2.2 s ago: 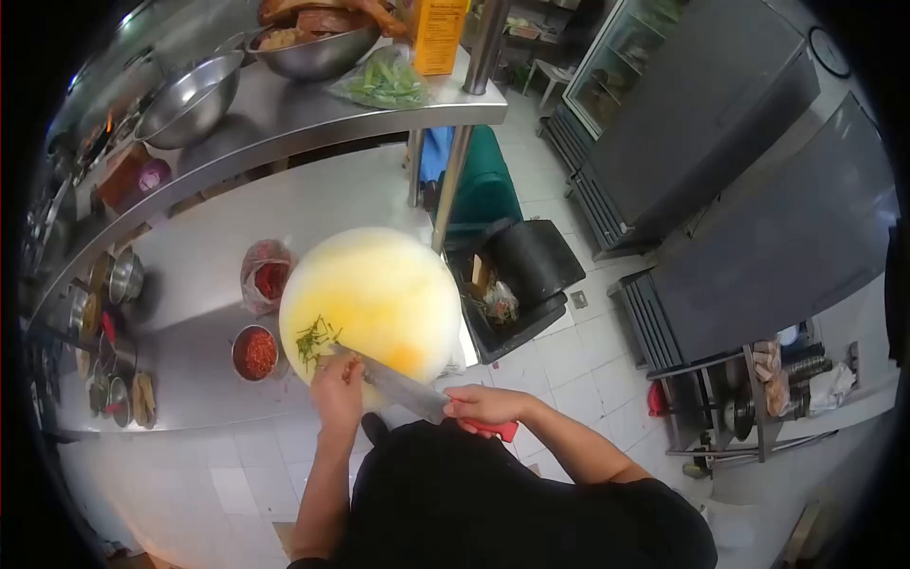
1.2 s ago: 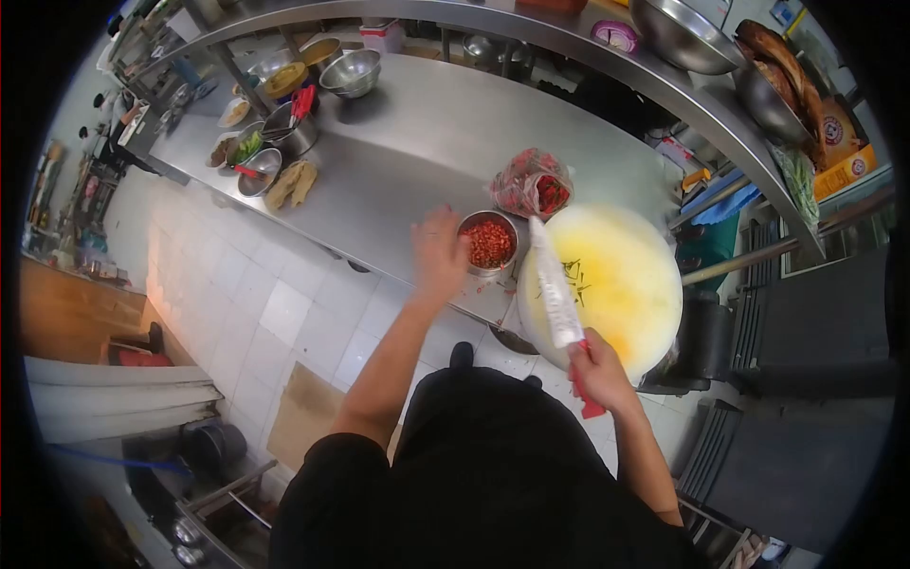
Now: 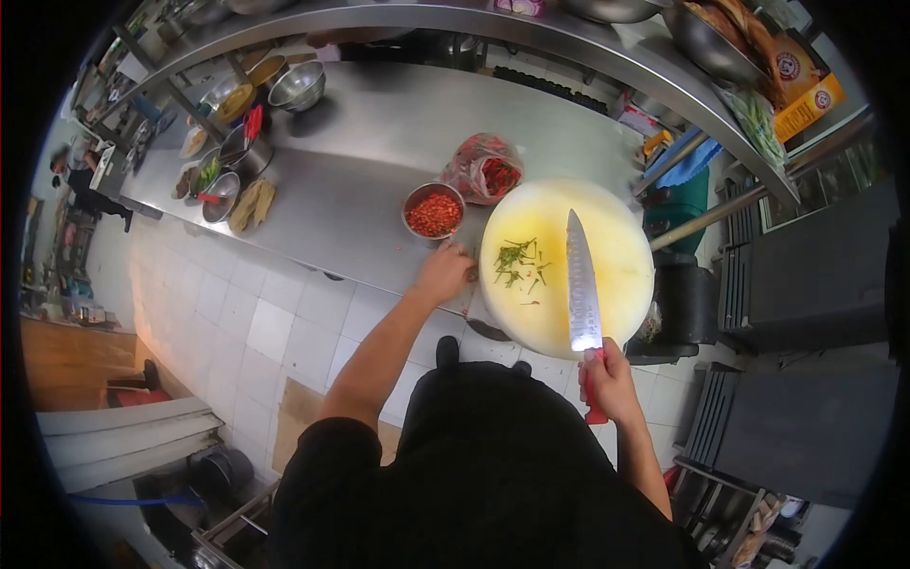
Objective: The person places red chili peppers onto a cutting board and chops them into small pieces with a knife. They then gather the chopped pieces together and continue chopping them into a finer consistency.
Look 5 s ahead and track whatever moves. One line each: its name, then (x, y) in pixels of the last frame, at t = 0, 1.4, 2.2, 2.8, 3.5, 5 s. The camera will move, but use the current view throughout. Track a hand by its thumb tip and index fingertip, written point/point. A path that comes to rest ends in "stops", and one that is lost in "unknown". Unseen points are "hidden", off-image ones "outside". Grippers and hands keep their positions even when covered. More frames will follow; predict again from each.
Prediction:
pile of green chili stems: (519, 263) (519, 263) (519, 263) (519, 263) (519, 263) (588, 257)
small steel bowl of chopped chilies: (434, 213) (434, 213) (434, 213) (434, 213) (434, 213) (448, 232)
left hand: (463, 274)/(472, 265) (466, 314)/(430, 254) (467, 324)/(476, 300) (465, 317)/(475, 280) (438, 314)/(451, 304) (432, 210)/(443, 194)

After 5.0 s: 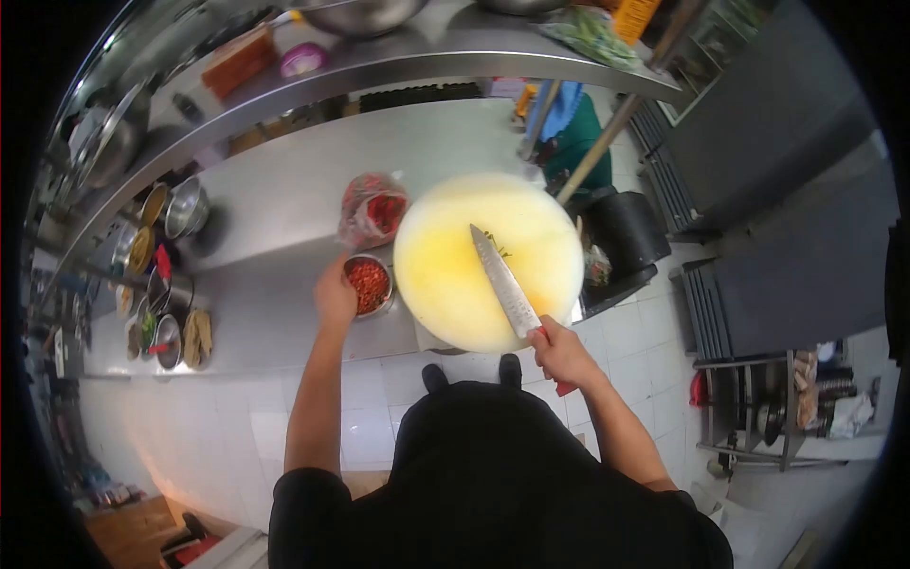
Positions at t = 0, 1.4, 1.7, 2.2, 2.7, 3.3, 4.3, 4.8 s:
chef's knife with red handle: (519, 309) (573, 298) (569, 296) (568, 297) (568, 295) (569, 302) stops
handful of whole red chili peppers: hidden hidden hidden hidden hidden hidden (377, 202) (480, 253)
left hand: (341, 272)/(344, 254) (363, 262)/(351, 258) (394, 213)/(395, 212) (384, 203)/(368, 190) (375, 210)/(364, 190) (382, 208)/(369, 190) (387, 194)/(373, 194) (482, 260)/(477, 247)
right hand: (531, 332)/(535, 338) (586, 336)/(593, 330) (582, 340)/(592, 336) (579, 341)/(588, 339) (577, 342)/(586, 339) stops

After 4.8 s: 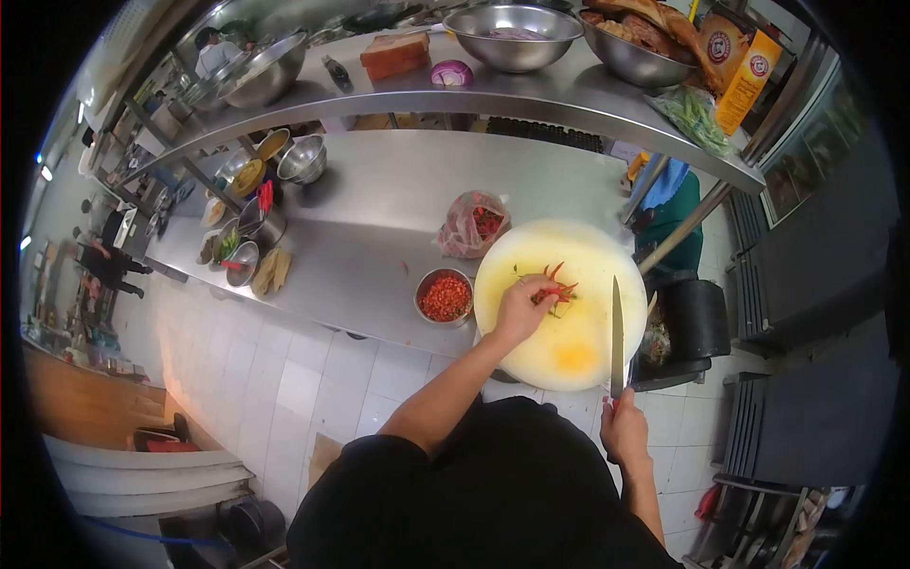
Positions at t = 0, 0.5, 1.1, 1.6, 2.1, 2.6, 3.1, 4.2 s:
chef's knife with red handle: (617, 364) (617, 365) (617, 365) (618, 365) (620, 371) (629, 383) (629, 391) (621, 368)
handful of whole red chili peppers: (555, 292) (547, 297) (547, 297) (554, 296) (553, 270) (551, 263) (547, 267) (545, 269)
small bunch of red chilies: hidden hidden hidden hidden hidden hidden (589, 275) (572, 339)
left hand: (554, 299)/(554, 285) (506, 276)/(504, 267) (406, 259)/(399, 259) (558, 321)/(563, 297) (563, 286)/(576, 253) (562, 300)/(563, 296) (596, 295)/(597, 283) (569, 345)/(568, 338)
right hand: (608, 408)/(621, 400) (610, 409)/(621, 401) (607, 409)/(620, 402) (608, 408)/(620, 401) (616, 409)/(625, 407) (629, 421)/(635, 421) (627, 428)/(636, 429) (626, 410)/(635, 404)

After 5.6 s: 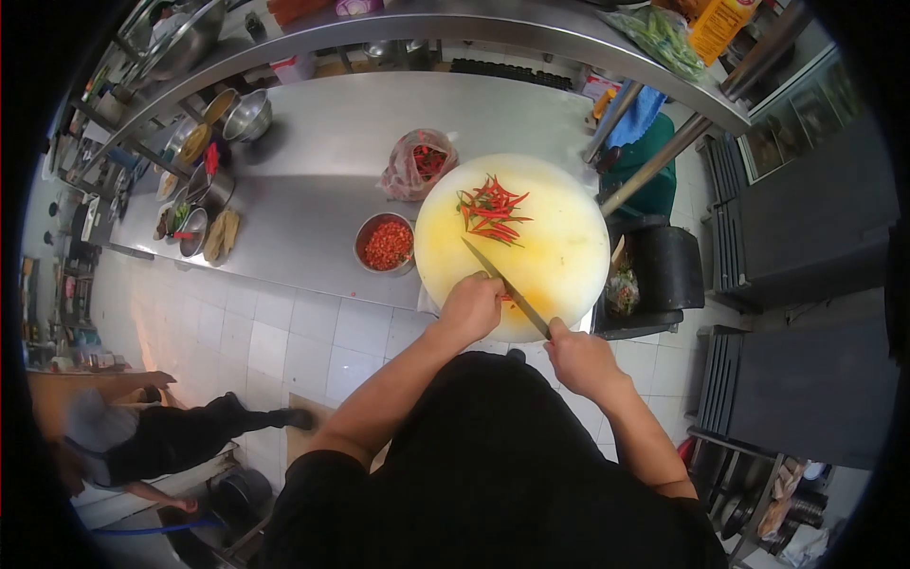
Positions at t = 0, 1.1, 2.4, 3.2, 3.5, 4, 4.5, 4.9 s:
chef's knife with red handle: (526, 307) (520, 310) (508, 308) (512, 308) (512, 309) (512, 313) (575, 334) (579, 324)
small bunch of red chilies: hidden hidden hidden hidden hidden hidden (493, 258) (516, 302)
left hand: (495, 296)/(499, 294) (491, 298)/(493, 296) (483, 303)/(484, 301) (487, 300)/(484, 301) (485, 299)/(484, 299) (444, 231)/(445, 228) (483, 263)/(483, 258) (497, 291)/(508, 282)
right hand: (550, 347)/(560, 338) (546, 350)/(554, 342) (533, 345)/(542, 337) (539, 346)/(548, 338) (539, 349)/(547, 341) (542, 358)/(552, 349) (597, 371)/(604, 371) (597, 363)/(607, 364)

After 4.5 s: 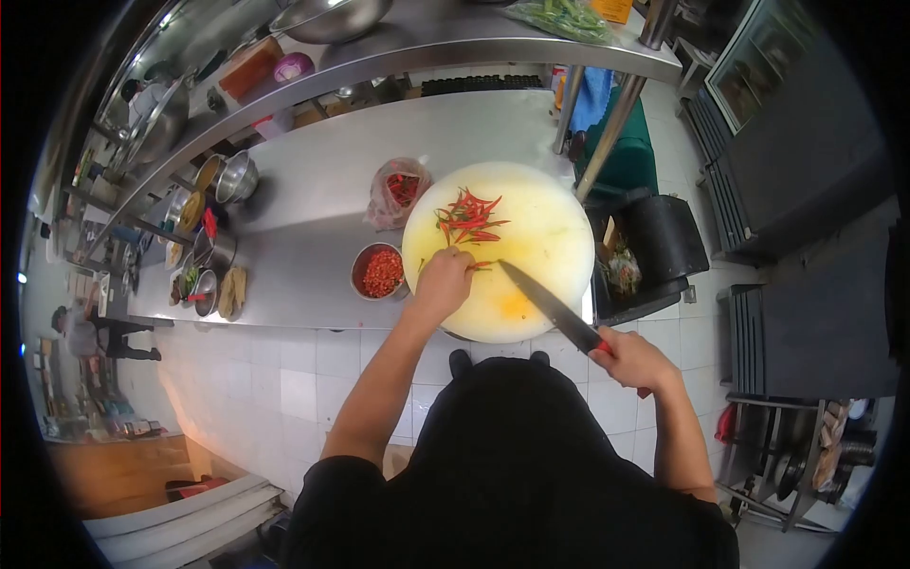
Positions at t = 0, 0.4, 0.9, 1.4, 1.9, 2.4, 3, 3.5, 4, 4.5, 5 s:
chef's knife with red handle: (566, 321) (568, 311) (562, 309) (553, 314) (543, 307) (535, 307) (531, 309) (517, 302) (515, 306) (508, 303) (508, 307)
small bunch of red chilies: (476, 265) (505, 302) (509, 304) (513, 307) (514, 305) (512, 304) (510, 306) (506, 306) (503, 306) stops
left hand: (468, 272)/(468, 267) (485, 295)/(493, 284) (519, 305)/(509, 283) (509, 321)/(508, 295) (500, 307)/(504, 303) (498, 307)/(505, 303) (500, 307)/(507, 302) (496, 308)/(502, 302) (491, 309)/(499, 305) (488, 309)/(493, 307) (488, 307)/(489, 307)
right hand: (594, 353)/(604, 352) (593, 345)/(605, 344) (586, 345)/(597, 341) (585, 349)/(593, 341) (581, 341)/(587, 331) (569, 340)/(576, 329) (562, 341)/(570, 332) (545, 338)/(553, 328) (547, 341)/(554, 332) (540, 338)/(546, 328) (540, 341)/(546, 331)

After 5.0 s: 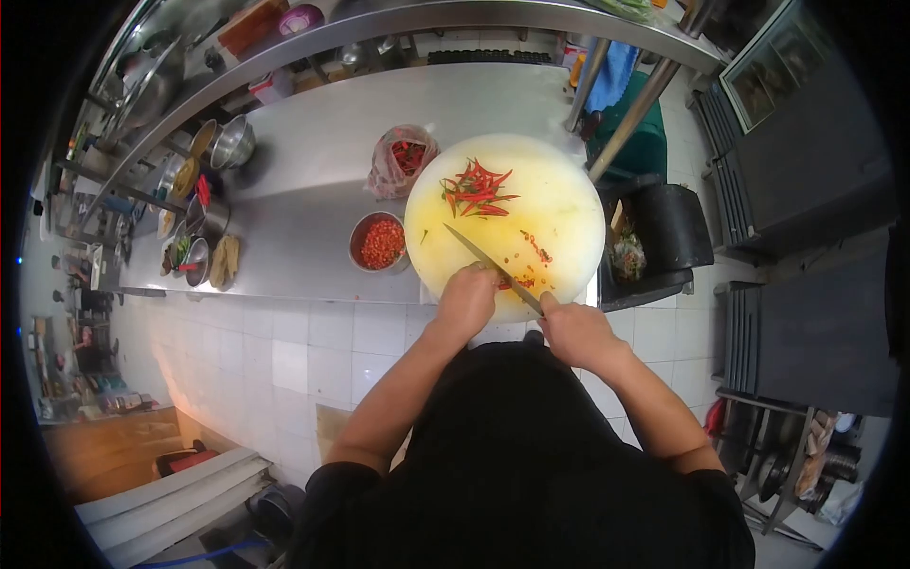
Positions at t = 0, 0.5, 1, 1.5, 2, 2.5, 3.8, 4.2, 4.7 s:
chef's knife with red handle: (515, 286) (510, 283) (511, 290) (511, 292) (510, 294) (506, 290) (566, 290) (565, 289) (554, 279)
small bunch of red chilies: hidden hidden hidden hidden hidden hidden (473, 252) (483, 247) (522, 270)
left hand: (493, 285)/(495, 285) (493, 284)/(490, 286) (491, 288)/(486, 290) (490, 287)/(487, 288) (484, 291)/(486, 290) (481, 290)/(481, 292) (467, 263)/(466, 241) (477, 259)/(473, 250) (511, 278)/(511, 272)
right hand: (547, 324)/(553, 313) (537, 321)/(545, 312) (550, 328)/(551, 318) (544, 328)/(551, 318) (546, 332)/(552, 321) (536, 325)/(546, 313) (595, 324)/(605, 320) (592, 324)/(603, 322) (584, 325)/(594, 317)

